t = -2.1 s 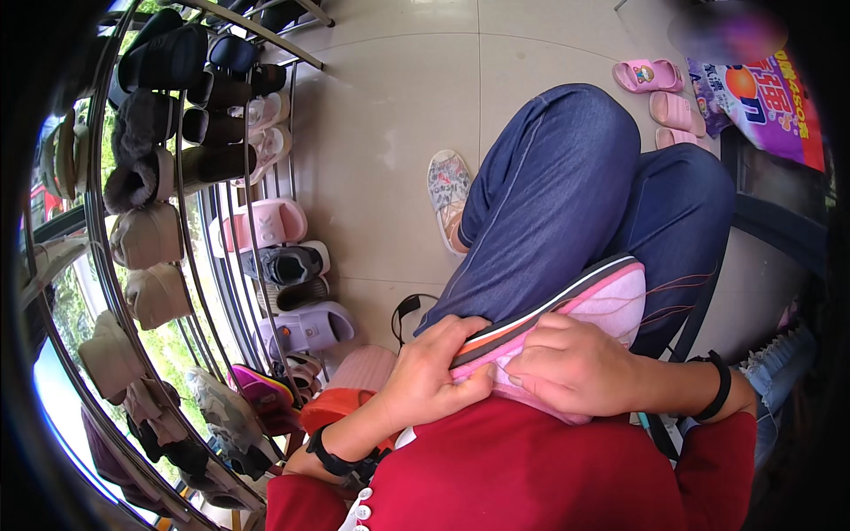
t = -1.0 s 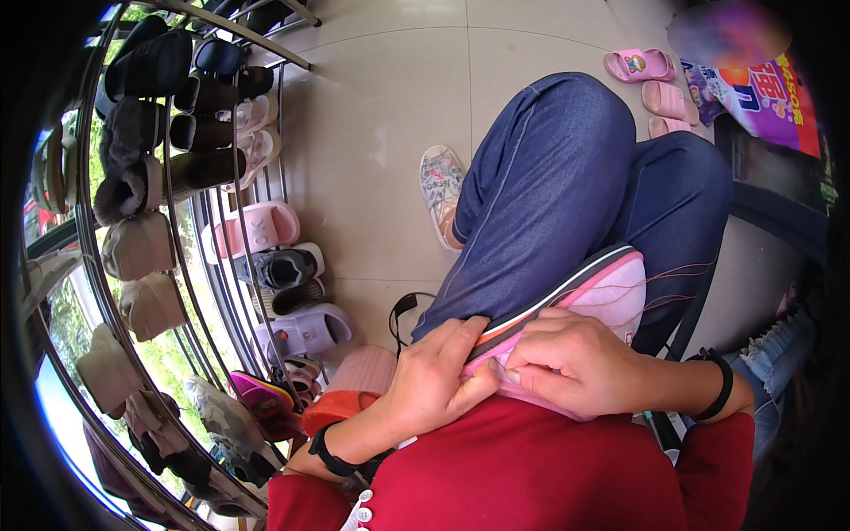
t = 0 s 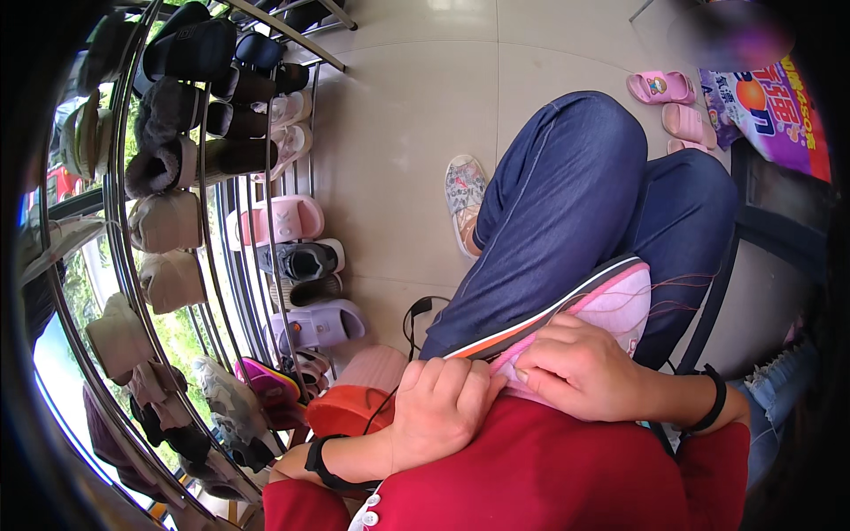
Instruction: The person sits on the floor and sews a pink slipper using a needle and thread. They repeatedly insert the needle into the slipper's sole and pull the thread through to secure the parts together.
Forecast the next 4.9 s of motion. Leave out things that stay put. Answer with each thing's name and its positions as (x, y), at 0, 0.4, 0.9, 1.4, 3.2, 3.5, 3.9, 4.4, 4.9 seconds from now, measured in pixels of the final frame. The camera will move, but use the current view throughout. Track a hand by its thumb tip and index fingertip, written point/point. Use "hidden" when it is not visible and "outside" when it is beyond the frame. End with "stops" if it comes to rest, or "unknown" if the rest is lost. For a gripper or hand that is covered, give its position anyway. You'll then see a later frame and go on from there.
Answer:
pink fabric slipper with striped sole: (571, 321) (573, 322) (572, 326) (570, 328) (584, 337) (571, 346) (595, 370) (658, 384) (578, 355)
sewing needle with orange thread: (515, 373) (519, 375) (519, 377) (515, 375) (587, 381) (512, 290) (333, 193) (611, 305) (423, 329)
left hand: (497, 379)/(484, 369) (497, 392)/(507, 369) (493, 392)/(509, 374) (492, 388)/(503, 365) (555, 367)/(548, 370) (466, 281)/(463, 293) (295, 152)/(300, 178) (599, 308)/(568, 357) (345, 306)/(420, 357)
right hand: (529, 378)/(536, 373) (540, 387)/(540, 377) (546, 392)/(527, 374) (537, 392)/(527, 374) (757, 471)/(757, 463) unknown

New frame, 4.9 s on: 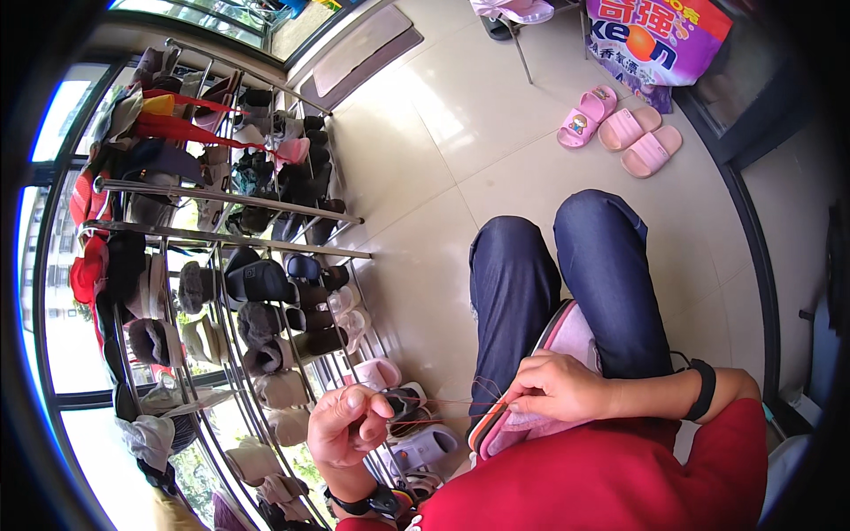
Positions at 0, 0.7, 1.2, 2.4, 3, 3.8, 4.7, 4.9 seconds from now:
pink fabric slipper with striped sole: (538, 398) (538, 383) (543, 377) (534, 405) (545, 384) (545, 384) (542, 409) (540, 415)
sewing needle with orange thread: (398, 402) (608, 417) (596, 428) (480, 347) (583, 286) (636, 263) (509, 387) (502, 394)
left hand: (347, 391)/(386, 409) (490, 372)/(505, 363) (479, 382)/(483, 410) (466, 329)/(513, 331) (460, 390)/(463, 385) unknown
right hand: (514, 408)/(515, 401) (621, 434)/(626, 425) (647, 451)/(649, 446) (485, 373)/(496, 355) (613, 263)/(613, 273) (664, 254)/(657, 256) (513, 390)/(515, 386) (513, 402)/(510, 398)

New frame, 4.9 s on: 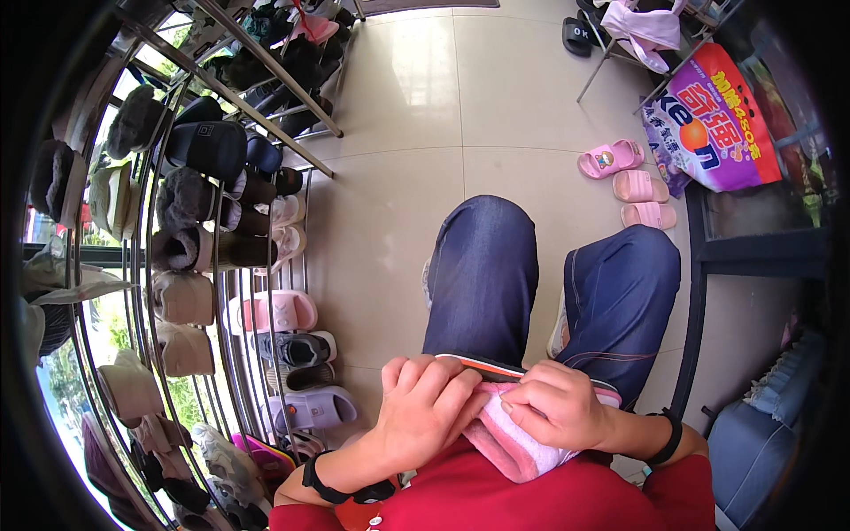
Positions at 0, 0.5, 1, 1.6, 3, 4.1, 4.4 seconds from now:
sewing needle with orange thread: (501, 393) (499, 375) (488, 373) (488, 377) (495, 374) (491, 374) (488, 369)
left hand: (478, 400)/(481, 377) (477, 409)/(488, 391) stops
right hand: (511, 404)/(513, 400) (525, 394)/(509, 370) (498, 373)/(509, 368) (501, 375)/(514, 375) (503, 374)/(517, 374) (496, 366)/(485, 366) (513, 377)/(500, 365)

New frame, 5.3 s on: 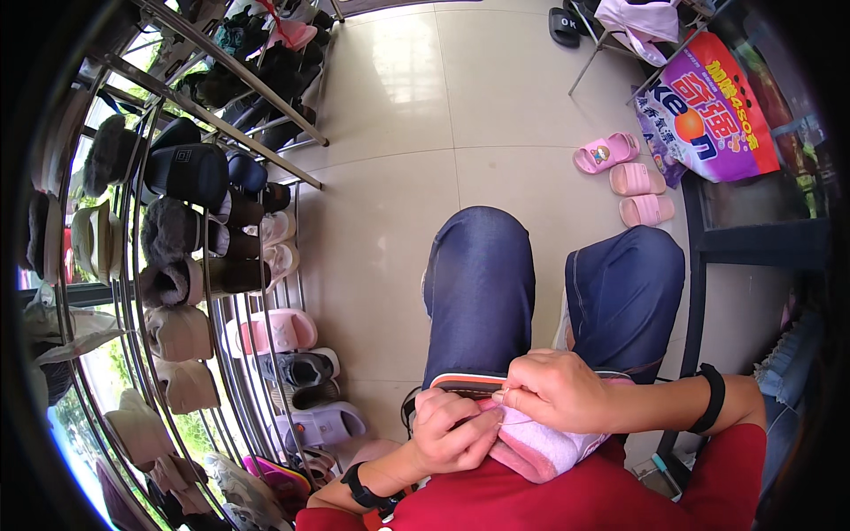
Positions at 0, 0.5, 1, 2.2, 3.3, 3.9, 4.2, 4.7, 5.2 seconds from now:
pink fabric slipper with striped sole: (531, 431) (534, 426) (537, 427) (546, 430) (547, 431) (522, 411) (520, 409) (515, 411) (513, 413)
sewing needle with orange thread: (494, 394) (496, 393) (507, 390) (476, 395) (443, 344) (509, 386) (512, 388) (505, 391) (504, 391)
left hand: (492, 423)/(500, 416) (490, 418)/(495, 413) (478, 399)/(476, 390) (465, 391)/(477, 391) (499, 415)/(471, 381) (492, 430)/(501, 408) (483, 437)/(503, 406) stops
right hand: (509, 399)/(523, 389) (512, 395)/(517, 388) (516, 426)/(525, 395) (491, 402)/(481, 396) (468, 348)/(473, 350) (519, 385)/(517, 373) (522, 389)/(527, 377) (532, 392)/(538, 382) (529, 393)/(536, 385)

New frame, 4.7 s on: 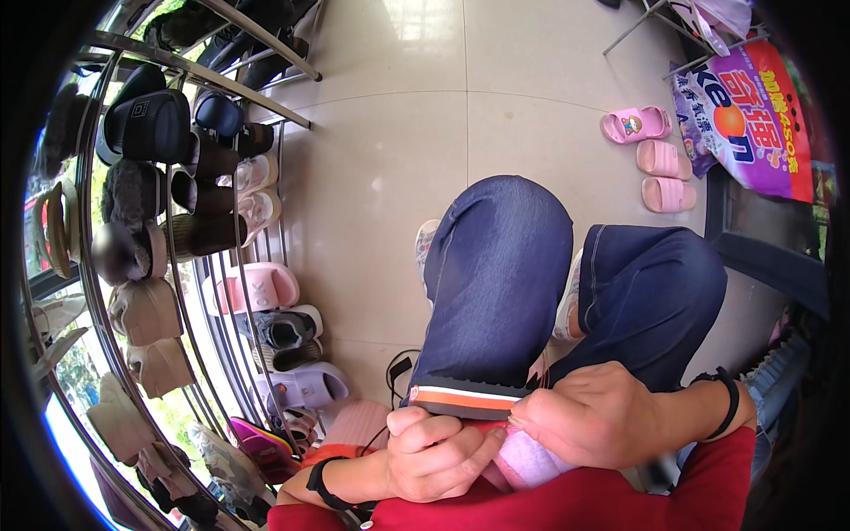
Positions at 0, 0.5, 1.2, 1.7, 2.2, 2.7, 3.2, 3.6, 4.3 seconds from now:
pink fabric slipper with striped sole: (515, 438) (513, 440) (551, 426) (553, 429) (552, 431) (550, 434) (559, 430) (552, 434) (541, 434)
sewing needle with orange thread: (509, 418) (507, 419) (514, 384) (517, 388) (517, 393) (525, 395) (525, 386) (514, 385) (497, 414)
left hand: (470, 461)/(500, 433) (470, 460)/(499, 434) (500, 401)/(488, 349) (508, 405)/(495, 362) unknown
right hand: (539, 421)/(548, 416) (535, 424)/(545, 418) (518, 382)/(533, 374) (524, 387)/(541, 375) (524, 393)/(542, 384) (554, 388)/(569, 377) (554, 370)/(559, 367) (560, 369)/(562, 336) (541, 428)/(542, 407)

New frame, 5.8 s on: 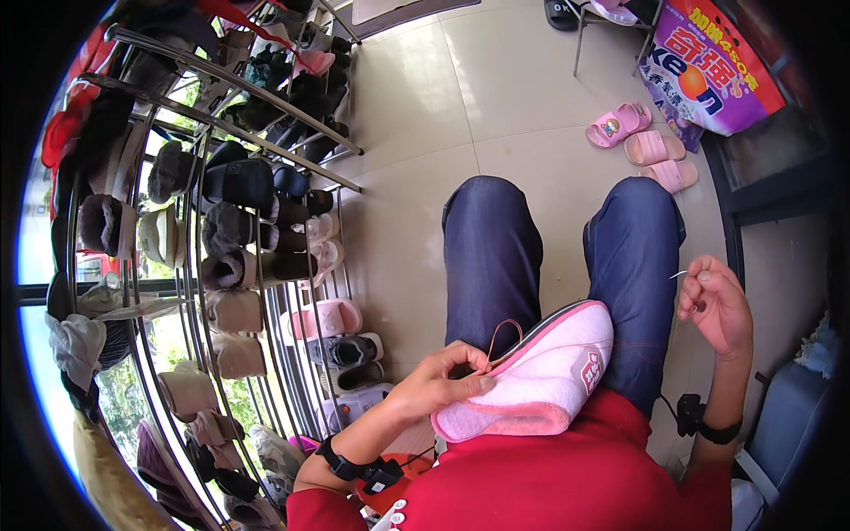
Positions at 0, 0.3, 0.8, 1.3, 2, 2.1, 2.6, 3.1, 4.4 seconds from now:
pink fabric slipper with striped sole: (531, 378) (517, 391) (521, 386) (529, 383) (529, 374) (528, 372) (516, 370) (532, 374) (506, 377)
sewing needle with orange thread: (679, 275) (504, 351) (469, 354) (479, 370) (481, 355) (477, 357) (495, 357) (658, 322) (480, 354)
left hand: (491, 381)/(488, 373) (485, 379)/(492, 371) (471, 369)/(462, 353) (481, 396)/(476, 383) (434, 381)/(431, 396) (397, 364)/(417, 393) (439, 340)/(431, 345) (467, 396)/(453, 379) (471, 372)/(463, 339)
right hand: (703, 273)/(689, 269) (520, 337)/(518, 337) (470, 368)/(478, 363) (482, 372)/(499, 374) (501, 398)/(512, 365) (500, 400)/(513, 370) (498, 372)/(511, 366) (669, 248)/(688, 274) (488, 354)/(451, 318)

